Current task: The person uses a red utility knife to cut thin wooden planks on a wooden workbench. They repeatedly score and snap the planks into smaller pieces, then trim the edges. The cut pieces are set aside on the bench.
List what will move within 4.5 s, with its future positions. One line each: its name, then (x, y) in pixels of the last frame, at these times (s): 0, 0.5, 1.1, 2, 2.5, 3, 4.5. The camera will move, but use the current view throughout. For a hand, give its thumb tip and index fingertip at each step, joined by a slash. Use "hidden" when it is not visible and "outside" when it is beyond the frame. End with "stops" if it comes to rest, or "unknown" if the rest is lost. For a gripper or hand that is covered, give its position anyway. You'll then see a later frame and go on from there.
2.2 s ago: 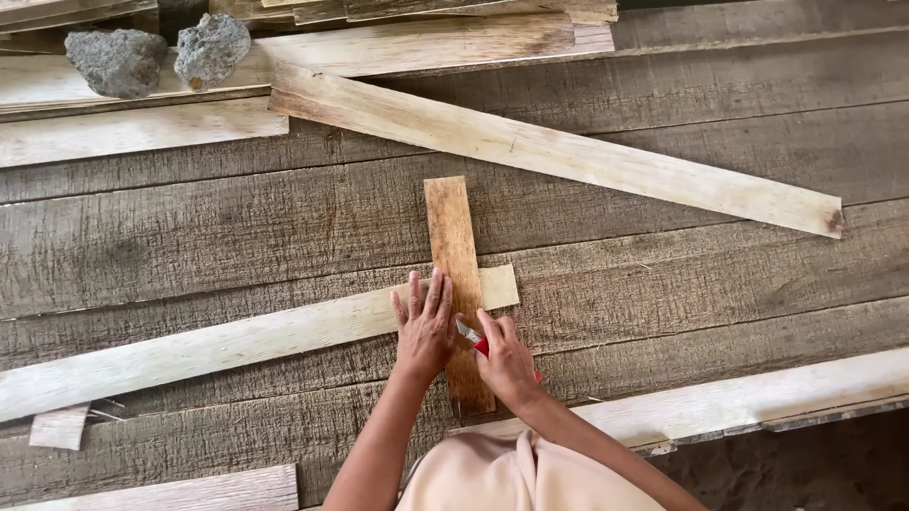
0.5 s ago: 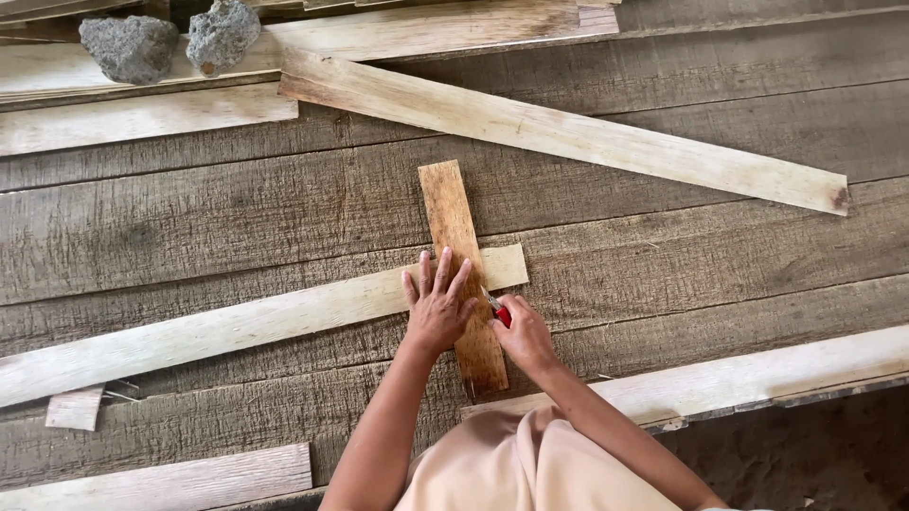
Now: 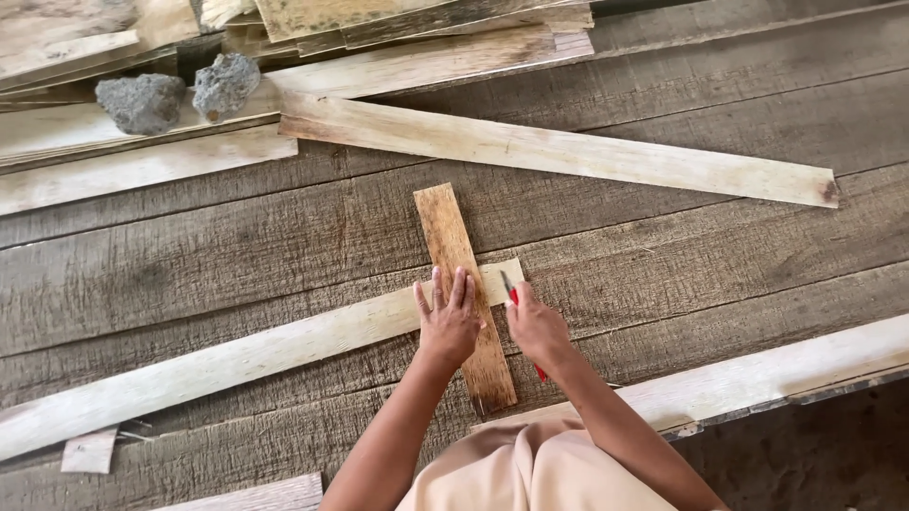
red utility knife: (514, 297) (490, 289) (501, 329) (503, 344) (504, 347) (497, 315) (508, 346)
right hand: (513, 310)/(518, 297) (485, 299)/(492, 295) (481, 304)/(487, 300) (499, 341)/(496, 337) (499, 340)/(497, 356) (478, 298)/(487, 295) (489, 315)/(491, 317)

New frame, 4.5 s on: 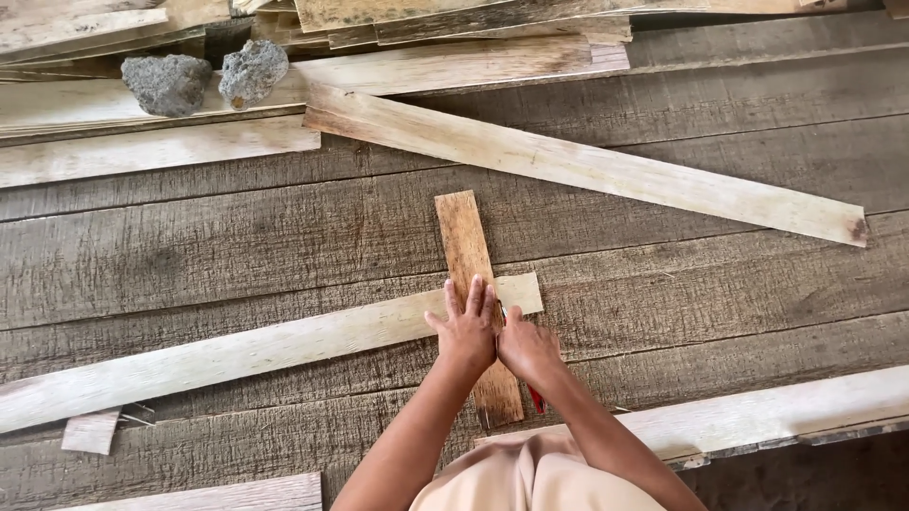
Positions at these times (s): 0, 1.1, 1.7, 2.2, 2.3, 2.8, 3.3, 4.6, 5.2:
red utility knife: (523, 363) (515, 334) (522, 361) (533, 393) (535, 389) (517, 337) (526, 350) (517, 336) (524, 355)
right hand: (506, 331)/(507, 331) (497, 309)/(504, 308) (500, 331)/(502, 326) (516, 360)/(516, 357) (515, 357)/(518, 354) (502, 309)/(506, 308) (496, 314)/(502, 313) stops

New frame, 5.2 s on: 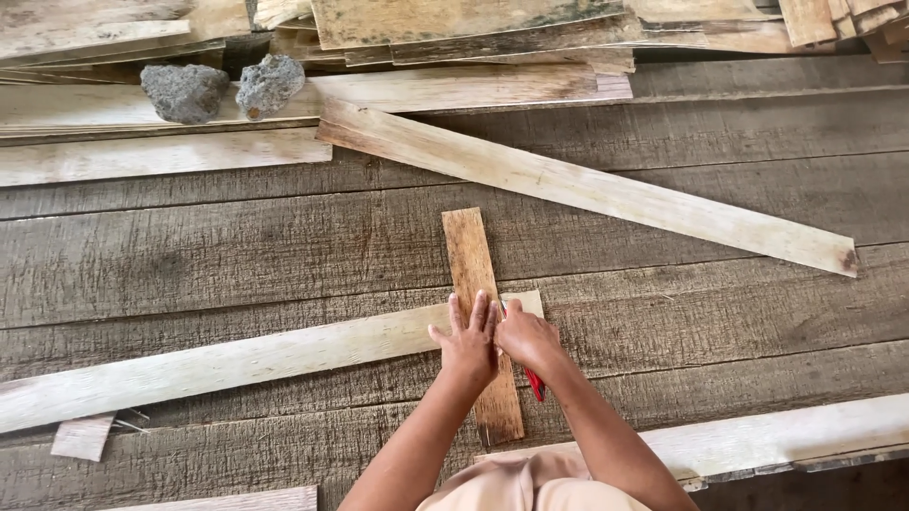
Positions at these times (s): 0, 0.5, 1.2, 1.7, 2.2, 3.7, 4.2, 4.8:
red utility knife: (527, 369) (530, 396) (520, 352) (522, 364) (528, 386) (628, 351) stops
small square pale wood piece: hidden hidden hidden hidden hidden (521, 311) (519, 309) (550, 327)
right hand: (500, 329)/(505, 326) (511, 364)/(517, 360) (502, 325)/(508, 322) (498, 323)/(504, 323) (505, 348)/(509, 345) (542, 321)/(546, 308) (532, 311)/(538, 312) (569, 315)/(576, 314)

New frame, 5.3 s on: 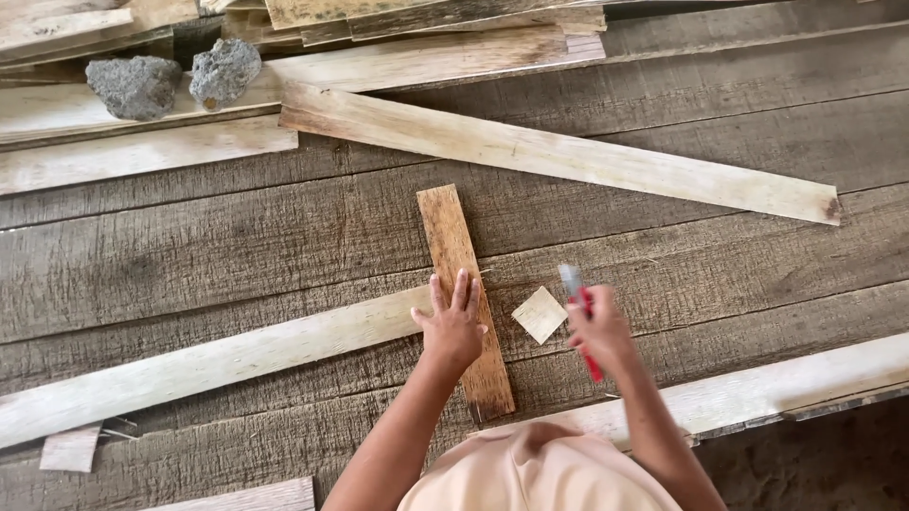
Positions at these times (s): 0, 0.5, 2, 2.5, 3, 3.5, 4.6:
red utility knife: (582, 315) (497, 297) (507, 337) (494, 305) (505, 356) (565, 302) (666, 311)
short brown wooden guide board: (464, 301) (467, 303) (467, 303) (467, 300) (466, 301) (467, 304) (639, 247)
long pale wooden plank: (241, 358) (241, 358) (241, 358) (241, 358) (241, 358) (212, 385) (260, 391)
left hand: (484, 331)/(475, 288) (477, 331)/(475, 287) (480, 330)/(475, 287) (478, 331)/(477, 286) (480, 331)/(475, 287) (410, 350)/(396, 298) (482, 336)/(473, 284)
right hand: (568, 312)/(583, 299) (493, 313)/(497, 276) (504, 346)/(506, 308) (489, 325)/(493, 289) (515, 371)/(509, 328) (543, 319)/(553, 300) (631, 303)/(652, 295)

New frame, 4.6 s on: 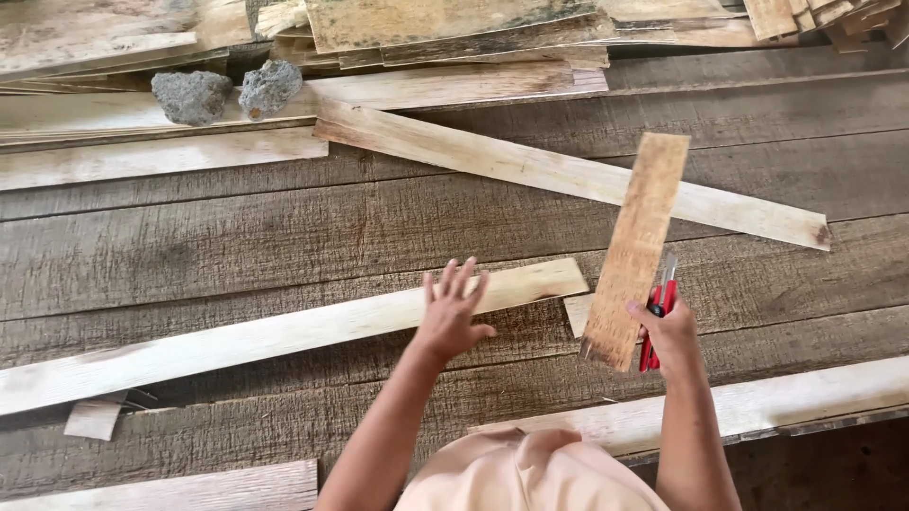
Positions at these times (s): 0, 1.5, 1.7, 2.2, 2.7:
red utility knife: (660, 312) (530, 289) (505, 331) (674, 274) (577, 316)
short brown wooden guide board: (636, 251) (668, 283) stops
long pale wooden plank: (295, 332) (434, 332) (427, 333) (551, 301) (617, 308)
left hand: (487, 331)/(481, 281) (411, 371)/(409, 363) (411, 365)/(411, 356) (427, 343)/(436, 342) (464, 370)/(464, 358)
right hand: (628, 305)/(649, 300) (533, 315)/(528, 293) (519, 351)/(512, 323) (667, 295)/(671, 281) (579, 333)/(579, 317)

